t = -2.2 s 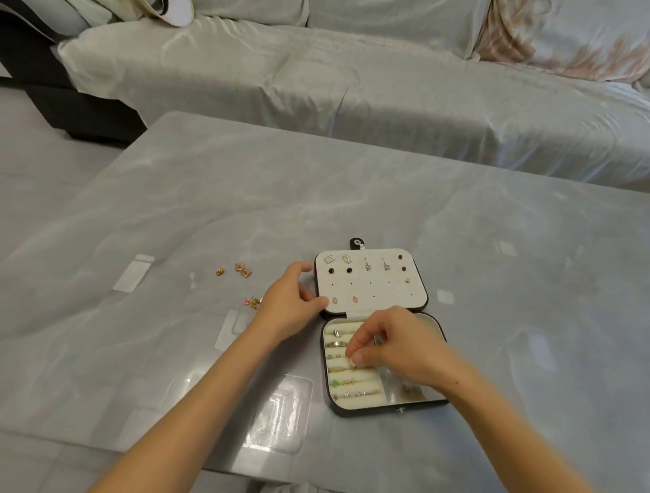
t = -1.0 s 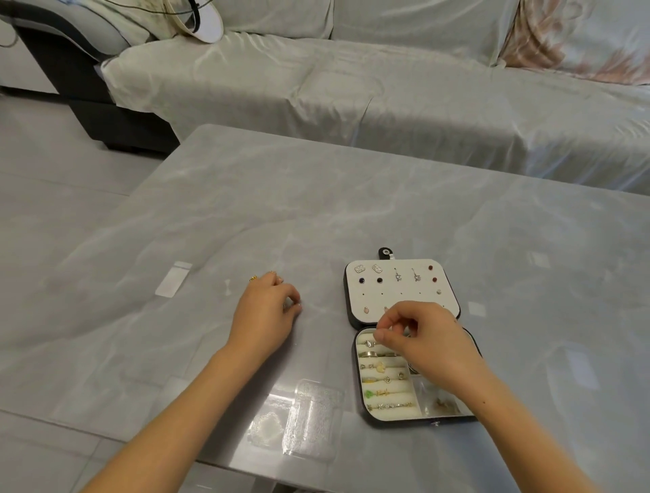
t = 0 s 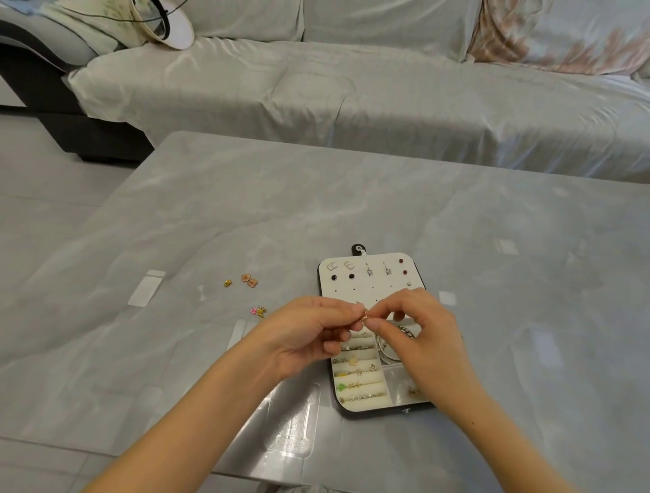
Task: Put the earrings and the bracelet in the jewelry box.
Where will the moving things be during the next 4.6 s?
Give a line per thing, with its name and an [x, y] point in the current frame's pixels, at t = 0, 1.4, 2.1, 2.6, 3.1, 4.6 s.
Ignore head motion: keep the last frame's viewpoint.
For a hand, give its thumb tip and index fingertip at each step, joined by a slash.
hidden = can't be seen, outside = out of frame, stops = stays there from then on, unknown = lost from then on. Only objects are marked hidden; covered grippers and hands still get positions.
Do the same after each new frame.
cream flower earring: [365, 316] [364, 359] stops
pink flower earring: [254, 311] [256, 305] [374, 375] [370, 384] [366, 385] hidden
left hand: [366, 317]/[366, 323] [255, 299]/[257, 303] [377, 372]/[365, 366] [272, 326]/[271, 329] [236, 312]/[235, 316] [269, 304]/[269, 326]
right hand: [363, 318]/[369, 320] [364, 326]/[364, 331] [371, 379]/[376, 380] [369, 365]/[368, 373] [361, 363]/[361, 365] [262, 319]/[259, 316]

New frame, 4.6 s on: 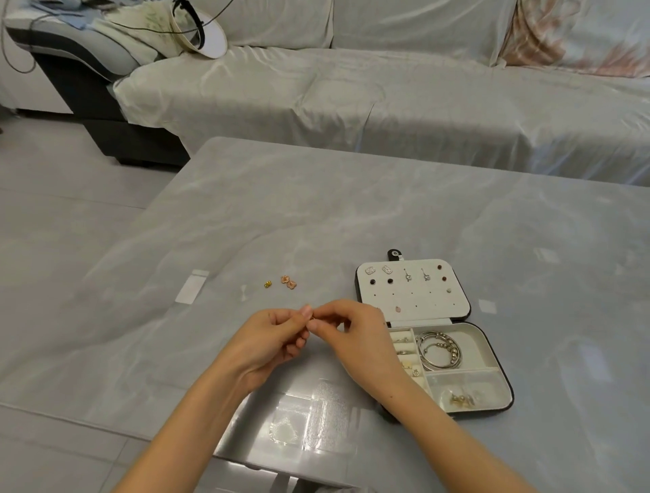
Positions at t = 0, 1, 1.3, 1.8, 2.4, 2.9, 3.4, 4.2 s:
gold stud earring: [308, 319] [401, 306] [387, 280] [374, 294] [384, 276] [378, 277] [373, 296] [373, 293]
small gold earring back: hidden [397, 306] [354, 296] [340, 294] [337, 273] [336, 280] [333, 277] [339, 275]
left hand: [315, 306]/[315, 328] [396, 299]/[402, 311] [355, 290]/[358, 299] [343, 294]/[345, 298] [338, 271]/[341, 274] [336, 279]/[340, 281] [333, 282]/[338, 279] [338, 278]/[342, 277]
right hand: [309, 320]/[305, 317] [408, 303]/[406, 307] [390, 274]/[385, 281] [380, 290]/[387, 304] [404, 244]/[397, 248] [377, 263]/[381, 268] [376, 290]/[376, 299] [394, 252]/[395, 260]

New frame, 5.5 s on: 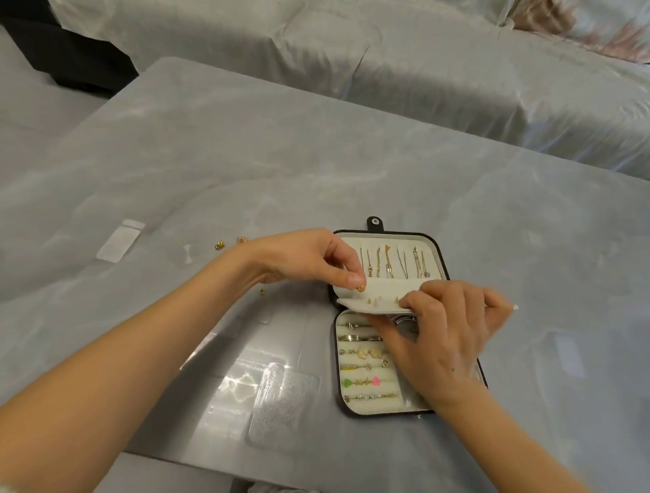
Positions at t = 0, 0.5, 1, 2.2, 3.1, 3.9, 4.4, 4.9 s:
white earring holder panel: [406, 301] [408, 305] [410, 306] [410, 301] [405, 271] [391, 268] stops
yellow-green flower earring: [262, 292] [262, 292] [262, 292] [262, 292] [262, 292] [354, 283] [398, 328] [387, 378]
left hand: [370, 288]/[367, 289] [368, 292]/[369, 294] [368, 291]/[372, 292] [365, 292]/[368, 293] [255, 267]/[257, 272] [358, 276]/[357, 286] [405, 326]/[407, 342] [313, 286]/[322, 296]
right hand: [369, 293]/[410, 296] [374, 291]/[414, 300] [377, 290]/[414, 300] [375, 286]/[407, 292] [355, 268]/[385, 224] [359, 260]/[357, 233] [403, 327]/[397, 325] [397, 356]/[411, 382]

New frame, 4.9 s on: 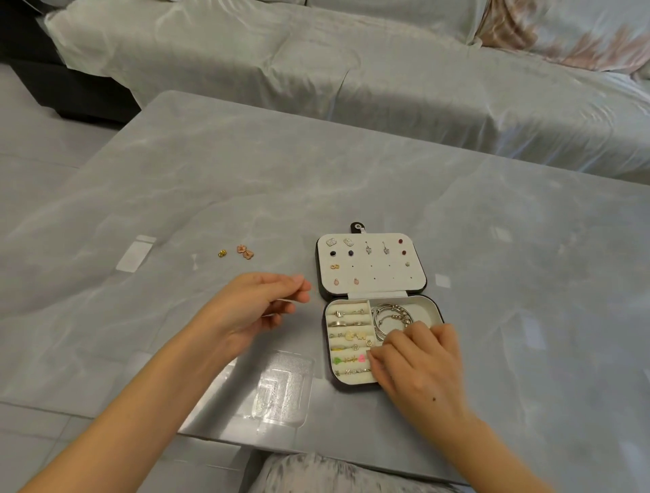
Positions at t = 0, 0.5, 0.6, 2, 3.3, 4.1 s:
gold stud earring: [221, 253] [221, 253] [219, 250] [352, 307] [372, 257] [354, 267]
small gold earring back: hidden hidden hidden hidden [323, 252] [298, 253]
left hand: [303, 280]/[311, 288] [221, 252]/[220, 253] [223, 247]/[215, 242] [351, 312]/[352, 317] [323, 251]/[324, 254] [298, 247]/[299, 249]
right hand: [378, 336]/[390, 357] [375, 338]/[390, 352] [377, 329]/[383, 340] [343, 306]/[353, 307] [360, 259]/[368, 264] [353, 266]/[355, 267]

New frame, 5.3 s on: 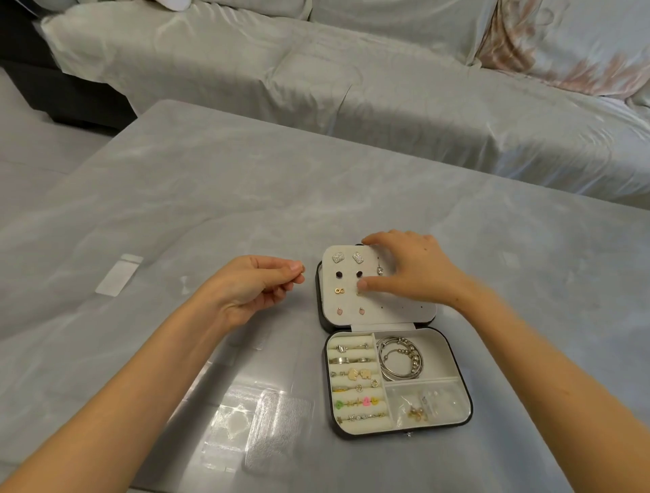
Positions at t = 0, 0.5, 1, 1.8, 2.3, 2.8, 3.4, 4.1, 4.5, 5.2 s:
white earring holder panel: [377, 286] [388, 312] [398, 338] [405, 339] [405, 338] [404, 337] [405, 340] [382, 289] stops
small gold earring back: [303, 269] [327, 289] [365, 314] [371, 323] [375, 327] [378, 328] [376, 329] hidden hidden hidden
black and rose-gold clover earring: hidden hidden hidden hidden hidden hidden hidden hidden [252, 270] [399, 305]
left hand: [301, 270]/[303, 270] [325, 292]/[329, 297] [361, 313]/[364, 319] [369, 321]/[374, 326] [385, 326]/[378, 321] [382, 323]/[383, 321] [380, 323]/[378, 328] [246, 269]/[244, 272] [245, 268]/[247, 271] [394, 296]/[400, 314]
right hand: [356, 279]/[362, 240] [375, 309]/[409, 294] [399, 320]/[422, 336] [400, 316]/[423, 331] [403, 315]/[423, 331] [402, 314]/[424, 330] [403, 316]/[422, 333] [352, 269]/[358, 230] [413, 238]/[409, 231] [392, 303]/[393, 306]

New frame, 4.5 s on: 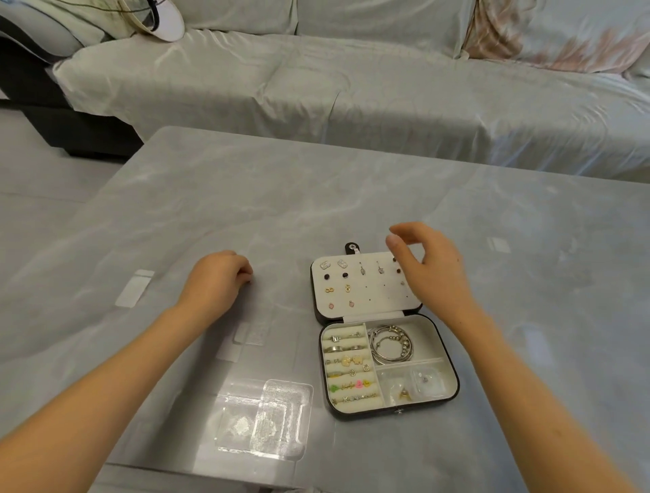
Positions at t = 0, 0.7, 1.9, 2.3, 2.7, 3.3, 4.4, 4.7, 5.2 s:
white earring holder panel: [366, 285] [366, 285] [366, 285] [366, 285] [366, 285] [367, 278] [381, 319] stops
black and rose-gold clover earring: [250, 274] [372, 292] [369, 285] [367, 286] [368, 285] [368, 285] hidden hidden hidden
small rose-gold earring back: hidden hidden [311, 258] [309, 260] [292, 250] [295, 247] [377, 302] [379, 310] [381, 310]
left hand: [244, 273]/[246, 276] [375, 286]/[379, 302] [310, 252]/[309, 250] [307, 256]/[305, 250] [290, 249]/[291, 241] [293, 246]/[295, 243] [371, 302]/[381, 292] [373, 308]/[383, 300] [374, 310]/[384, 301]
right hand: [389, 232]/[387, 225] [370, 292]/[372, 294] [369, 286]/[370, 284] [365, 285]/[367, 284] [357, 249]/[361, 240] [362, 241]/[363, 230] [405, 309]/[405, 313] [402, 305]/[406, 313] [400, 302]/[408, 308]

